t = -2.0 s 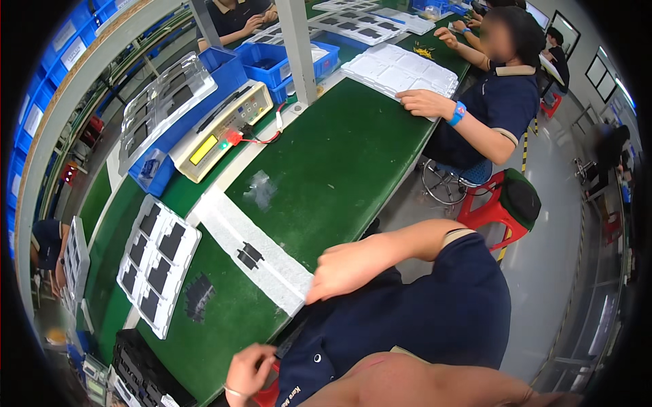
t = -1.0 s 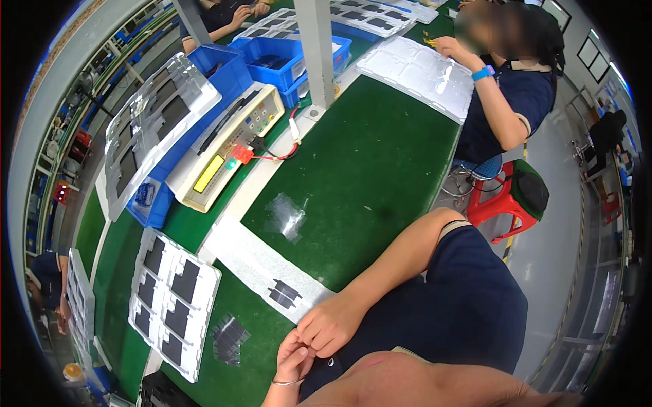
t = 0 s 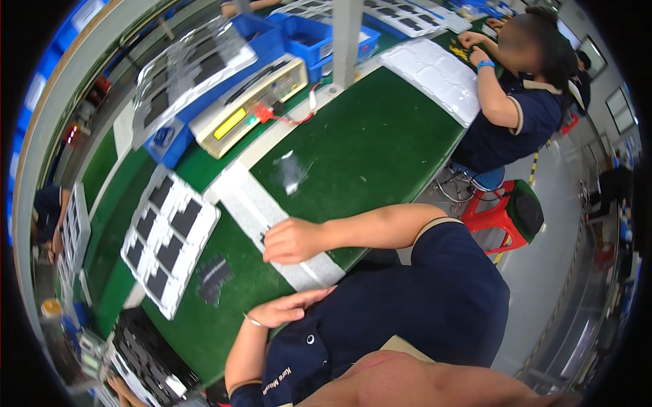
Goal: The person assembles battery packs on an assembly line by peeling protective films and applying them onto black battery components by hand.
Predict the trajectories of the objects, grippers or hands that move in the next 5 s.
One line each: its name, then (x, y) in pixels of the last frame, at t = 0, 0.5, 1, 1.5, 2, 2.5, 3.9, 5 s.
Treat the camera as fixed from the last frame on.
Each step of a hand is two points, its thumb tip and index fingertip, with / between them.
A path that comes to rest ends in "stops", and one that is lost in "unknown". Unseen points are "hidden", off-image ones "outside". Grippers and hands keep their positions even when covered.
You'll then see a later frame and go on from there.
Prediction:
black L-shaped battery: (161, 192) (161, 192) (161, 192) (161, 192) (161, 192) (164, 187) (265, 239) (263, 242)
left hand: (304, 315)/(328, 291) (286, 247)/(284, 238) (277, 255)/(274, 237) (261, 244)/(248, 246) (162, 202)/(151, 191) (165, 205)/(151, 189) (260, 244)/(258, 238) (248, 243)/(255, 234)
right hand: (275, 260)/(274, 259) (251, 181)/(247, 184) (261, 202)/(258, 202) (258, 204)/(256, 205) (259, 214)/(259, 213) (262, 219)/(259, 219) (360, 346)/(346, 355) (359, 338)/(357, 354)

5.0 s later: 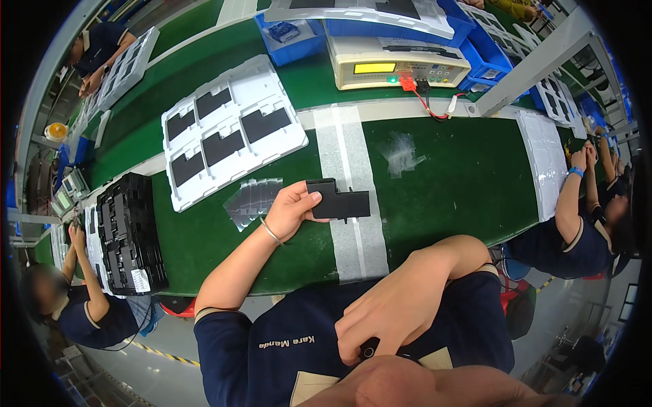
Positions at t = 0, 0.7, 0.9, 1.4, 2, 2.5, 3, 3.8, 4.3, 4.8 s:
black L-shaped battery: (338, 202) (339, 238) (338, 240) (337, 238) (335, 239) (336, 244) (337, 246) (344, 236) (344, 241) (338, 233)
left hand: (317, 192)/(328, 188) (330, 223)/(329, 223) (331, 224)/(328, 224) (329, 223)/(327, 224) (330, 222)/(325, 224) (331, 226)/(326, 228) (332, 229)/(325, 232) (334, 229)/(332, 226) (335, 235)/(331, 234) (327, 218)/(330, 220)
right hand: (393, 354)/(386, 370) (336, 214)/(346, 213) (336, 212)/(345, 214) (332, 207)/(341, 210) (334, 212)/(341, 209) (334, 215)/(340, 216) (335, 221)/(343, 219) (337, 215)/(340, 215) (336, 224)/(341, 223) (334, 216)/(331, 200)

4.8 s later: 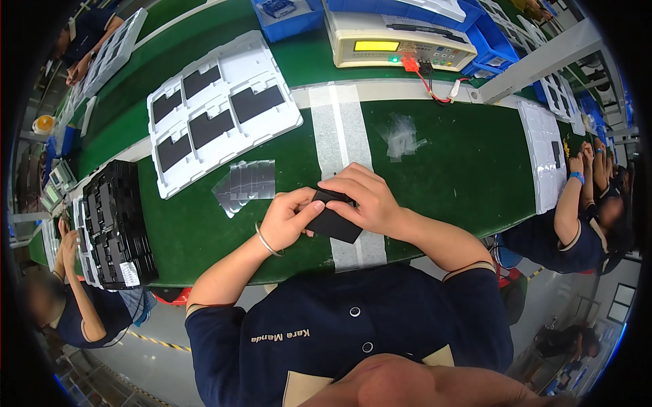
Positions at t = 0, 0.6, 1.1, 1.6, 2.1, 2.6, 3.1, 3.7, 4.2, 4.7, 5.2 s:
left hand: (322, 203)/(325, 205) (321, 198)/(325, 200) (330, 207)/(328, 209) (333, 211)/(328, 213) (290, 173)/(294, 168) outside outside unknown
right hand: (330, 201)/(328, 185) (330, 200)/(320, 181) (333, 195)/(335, 191) (333, 200)/(338, 199) (331, 202)/(337, 197) (334, 200)/(339, 194) (332, 202)/(337, 196) (327, 206)/(335, 199) stops

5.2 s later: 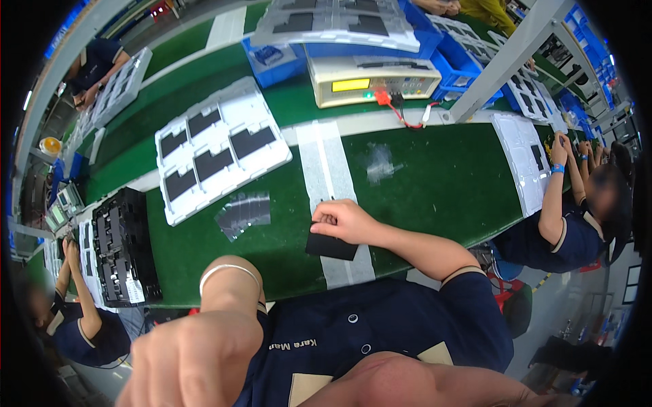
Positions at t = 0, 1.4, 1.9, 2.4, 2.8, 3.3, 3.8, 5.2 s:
black L-shaped battery: (331, 244) (321, 256) (312, 259) stops
pink hair clip: hidden hidden hidden hidden (76, 239) (276, 131) (293, 113) (194, 256)
right hand: (316, 229)/(321, 223) (301, 242)/(308, 236) (300, 248)/(305, 238) (288, 245)/(284, 229) (263, 203)/(264, 190) (295, 155)/(303, 131) (306, 130)/(312, 125) (224, 263)/(230, 240)

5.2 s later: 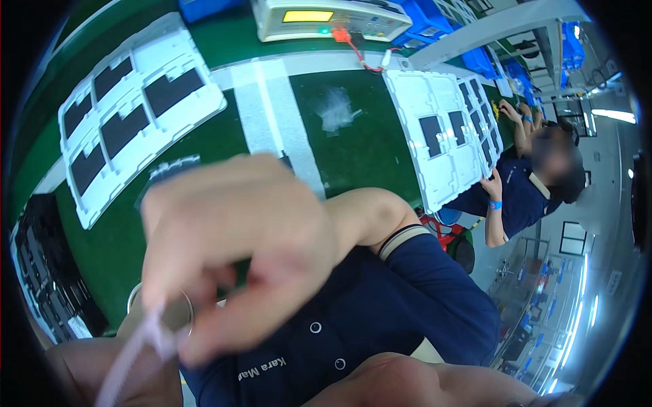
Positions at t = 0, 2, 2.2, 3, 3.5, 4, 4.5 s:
black L-shaped battery: (265, 235) (265, 235) (265, 235) (265, 235) (264, 230) (264, 221) (267, 153)
right hand: (186, 337)/(177, 296) outside/(203, 376) (206, 296)/(193, 288) (322, 114)/(315, 113) (307, 146)/(303, 143) (294, 209)/(282, 197) (287, 123)/(282, 124)

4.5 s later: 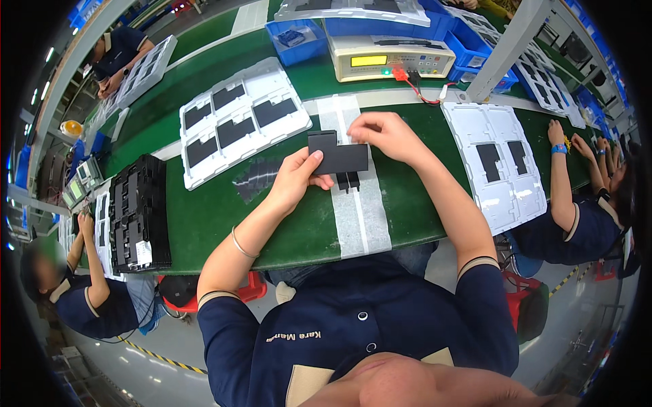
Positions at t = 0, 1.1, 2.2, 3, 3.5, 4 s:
black L-shaped battery: (337, 156) (343, 199) (343, 180) (334, 181) (331, 178) (327, 176)
left hand: (319, 151)/(329, 161) (330, 180)/(335, 198) (327, 176)/(338, 172) (323, 177)/(337, 172) (319, 174)/(335, 172) (315, 171)/(331, 170)
right hand: (354, 135)/(352, 137) (346, 164)/(354, 173) (355, 154)/(344, 146) (342, 182)/(328, 157) (336, 180)/(330, 162) (335, 174)/(328, 157)

